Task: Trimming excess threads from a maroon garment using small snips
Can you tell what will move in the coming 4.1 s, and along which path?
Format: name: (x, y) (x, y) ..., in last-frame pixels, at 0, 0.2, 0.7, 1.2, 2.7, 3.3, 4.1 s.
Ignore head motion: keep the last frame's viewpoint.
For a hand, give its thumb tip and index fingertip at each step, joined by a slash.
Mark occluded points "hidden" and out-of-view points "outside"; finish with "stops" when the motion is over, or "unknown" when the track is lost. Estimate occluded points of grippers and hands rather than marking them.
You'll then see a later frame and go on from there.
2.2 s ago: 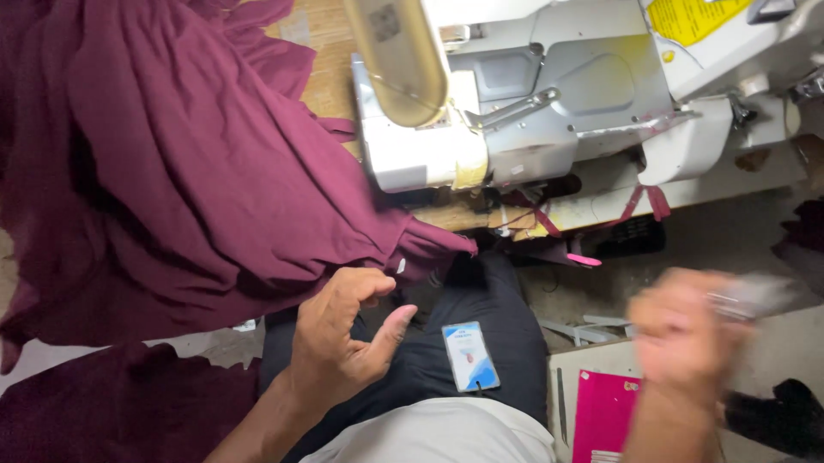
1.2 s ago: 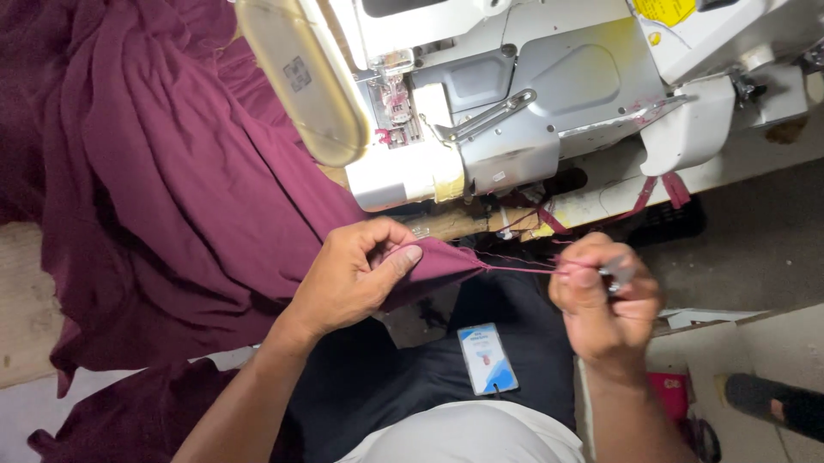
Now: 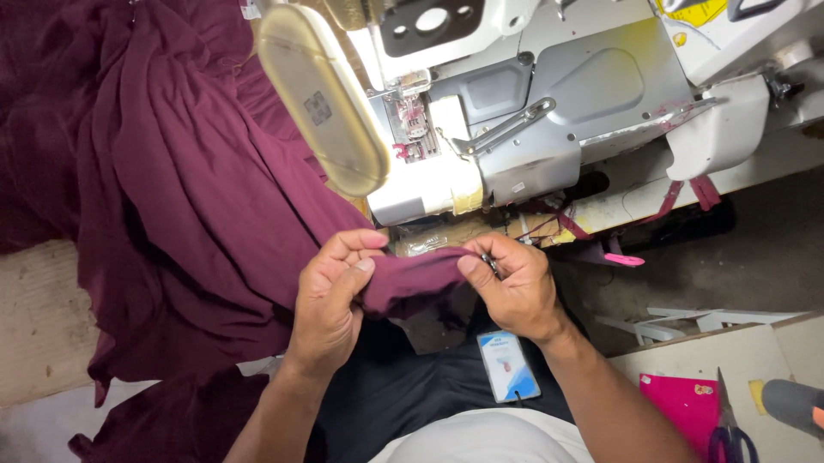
maroon garment: (212, 199) (211, 210) (206, 224) (216, 221) (199, 240) (213, 302) (185, 309)
small metal thread snips: (491, 261) (499, 259) (496, 271) (519, 228) (492, 379) outside (500, 446)
left hand: (374, 259)/(380, 242) (413, 289)/(411, 258) (421, 296)/(426, 298) (415, 287)/(429, 302) (365, 368)/(371, 366) outside outside/(433, 449)
right hand: (466, 256)/(462, 266) (473, 247)/(475, 271) (458, 260)/(457, 272) (481, 222)/(475, 230) (454, 372)/(452, 365) outside (467, 450)/(475, 438)

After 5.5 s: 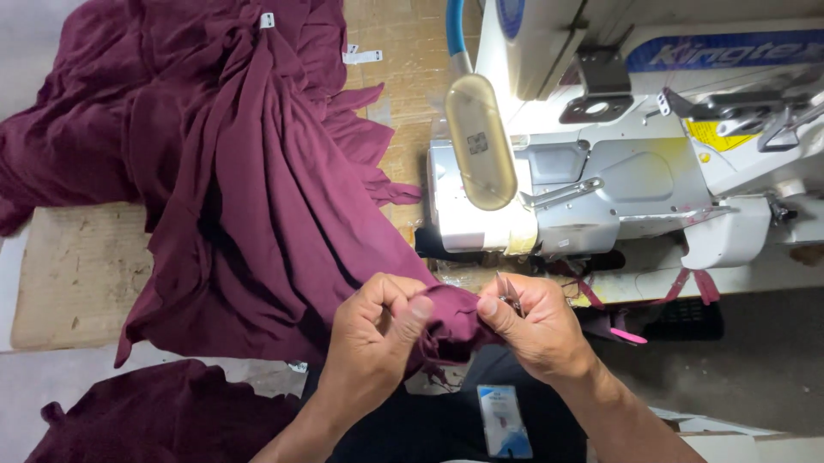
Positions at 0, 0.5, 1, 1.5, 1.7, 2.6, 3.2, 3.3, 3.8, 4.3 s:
maroon garment: (264, 225) (272, 216) (290, 218) (312, 206) (316, 204) (306, 212) stops
small metal thread snips: (510, 297) (497, 296) (604, 297) (520, 331) (554, 282) (507, 339) (503, 337) (505, 336) (510, 334) (503, 336)
left hand: (427, 306)/(407, 322) (445, 309)/(446, 329) (442, 304)/(447, 321) (463, 308)/(466, 323) (469, 328)/(471, 332) (465, 326)/(480, 318) (467, 330)/(481, 325) (466, 330)/(480, 330) (459, 318)/(475, 316) (462, 319)/(478, 316)
right hand: (482, 302)/(491, 325) (469, 296)/(479, 322) (574, 277)/(570, 289) (476, 328)/(484, 303) (513, 275)/(510, 285) (489, 333)/(500, 309) (483, 330)/(496, 310) (485, 331)/(497, 310) (492, 328)/(503, 309) (482, 330)/(495, 310)

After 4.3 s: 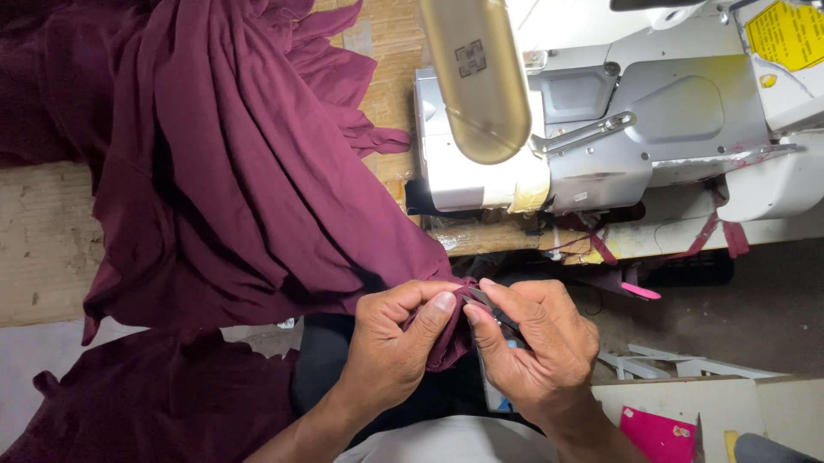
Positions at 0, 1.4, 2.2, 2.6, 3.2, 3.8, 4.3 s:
small metal thread snips: (497, 315) (494, 316) (486, 315) (486, 318) (485, 319) (497, 339) (483, 323)
left hand: (449, 296)/(468, 291) (450, 299)/(466, 296) (449, 303)/(461, 311) (443, 307)/(457, 311) stops
right hand: (473, 308)/(487, 285) (471, 308)/(485, 286) (465, 311)/(476, 288) (461, 313)/(475, 291) (464, 314)/(477, 292) (466, 315)/(467, 303) (463, 319)/(474, 297)

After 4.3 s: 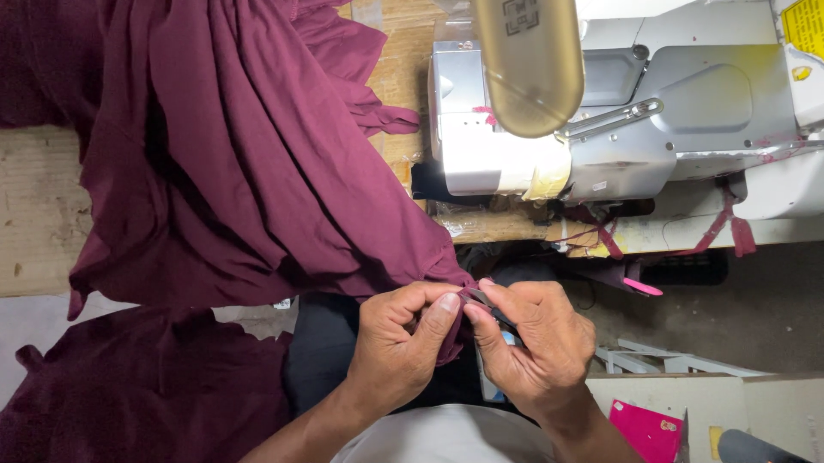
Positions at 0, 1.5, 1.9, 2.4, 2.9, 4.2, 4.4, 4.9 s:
small metal thread snips: (494, 311) (485, 316) (490, 323) (489, 330) (488, 316) (488, 319) (488, 320) (485, 327)
left hand: (453, 300)/(468, 299) (448, 305)/(461, 303) (448, 310)/(461, 321) (437, 296)/(447, 312) (444, 299)/(460, 304) (439, 304)/(453, 315) (439, 305)/(452, 316) (440, 311)/(450, 325)
right hand: (473, 307)/(486, 285) (466, 309)/(479, 289) (463, 317)/(475, 295) (464, 333)/(476, 306) (465, 308)/(475, 287) (465, 315)/(475, 293) (463, 316)/(473, 293) (455, 321)/(469, 300)

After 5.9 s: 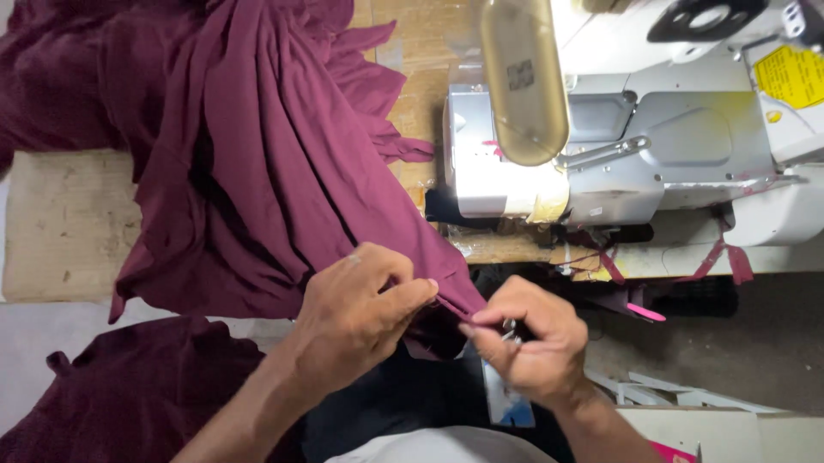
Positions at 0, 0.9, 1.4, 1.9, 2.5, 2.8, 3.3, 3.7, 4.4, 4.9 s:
maroon garment: (270, 174) (270, 177) (274, 184) (263, 199) (261, 199) (250, 205) (259, 220) (262, 218) stops
small metal thread snips: (510, 329) (510, 316) (489, 300) (478, 304) (588, 265) (545, 317) (482, 393) (470, 388) (473, 390) (478, 377)
left hand: (419, 290)/(431, 288) (460, 301)/(462, 254) (454, 310)/(467, 259) (448, 311)/(467, 264) (440, 381)/(477, 334) (425, 403)/(419, 367) (433, 412)/(386, 337) (439, 419)/(404, 341) (449, 417)/(425, 350) (456, 420)/(446, 364)
right hand: (465, 324)/(476, 321) (477, 329)/(488, 289) (475, 300)/(481, 281) (470, 303)/(473, 288) (592, 278)/(601, 253) (706, 342)/(727, 370) (446, 393)/(454, 365) (437, 384)/(445, 361) (443, 387)/(455, 356) (460, 380)/(459, 350)

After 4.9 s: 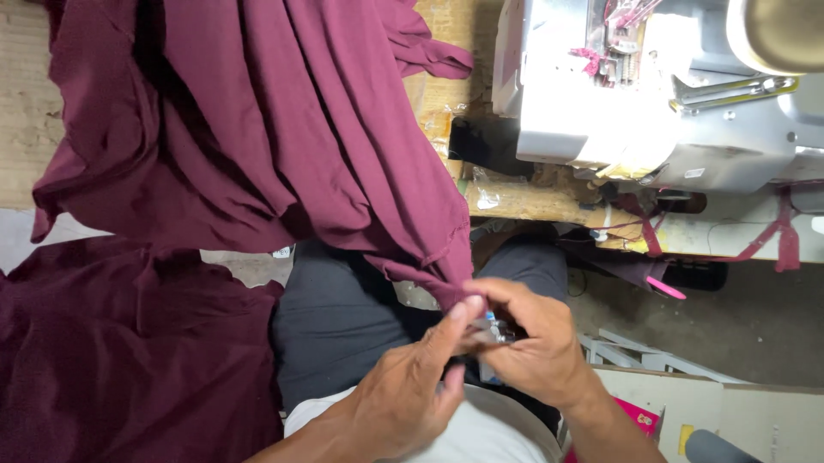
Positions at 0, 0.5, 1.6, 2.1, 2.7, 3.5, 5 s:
maroon garment: (251, 103) (255, 111) (260, 47) (259, 45) (275, 44) (266, 43) (288, 47)
small metal thread snips: (493, 331) (602, 356) (616, 313) (591, 320) (562, 293) (557, 284) (580, 293)
left hand: (455, 369)/(458, 313) (465, 327)/(466, 331) (471, 331)/(439, 319) (445, 341)/(445, 331) (452, 311)/(467, 285) (428, 250)/(430, 266) (381, 238)/(384, 226)
right hand: (471, 332)/(474, 299) (563, 336)/(550, 327) (569, 308)/(591, 319) (542, 318)/(565, 325) (511, 292)/(528, 281) (524, 282)/(512, 251) (547, 300)/(559, 315)

